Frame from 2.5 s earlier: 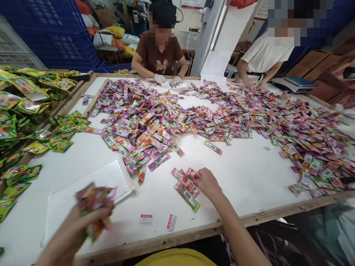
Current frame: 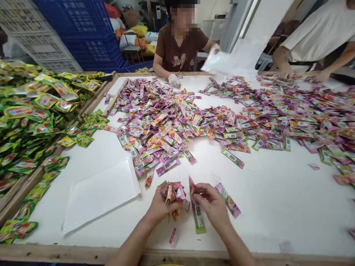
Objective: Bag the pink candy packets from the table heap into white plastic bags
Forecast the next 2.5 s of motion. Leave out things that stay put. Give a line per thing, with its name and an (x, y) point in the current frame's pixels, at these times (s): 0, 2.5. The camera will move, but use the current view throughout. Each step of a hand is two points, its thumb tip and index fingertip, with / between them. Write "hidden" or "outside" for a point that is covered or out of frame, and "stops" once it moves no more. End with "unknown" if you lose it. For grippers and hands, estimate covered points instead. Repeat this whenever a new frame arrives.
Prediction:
bunch of pink candy packets: (172, 197) (106, 203)
left hand: (184, 201)/(182, 189) (113, 198)/(115, 189)
right hand: (197, 195)/(197, 190) (228, 161)/(220, 156)

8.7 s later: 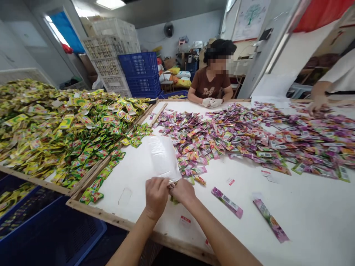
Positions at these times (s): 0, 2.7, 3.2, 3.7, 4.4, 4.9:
white plastic bag: (164, 159) (241, 192) (239, 182) (243, 197) (241, 200) (243, 204)
left hand: (166, 181)/(170, 180) (241, 190)/(245, 188) (238, 184)/(244, 179) (245, 205)/(256, 200) (219, 232)/(240, 228) (223, 223)/(238, 231)

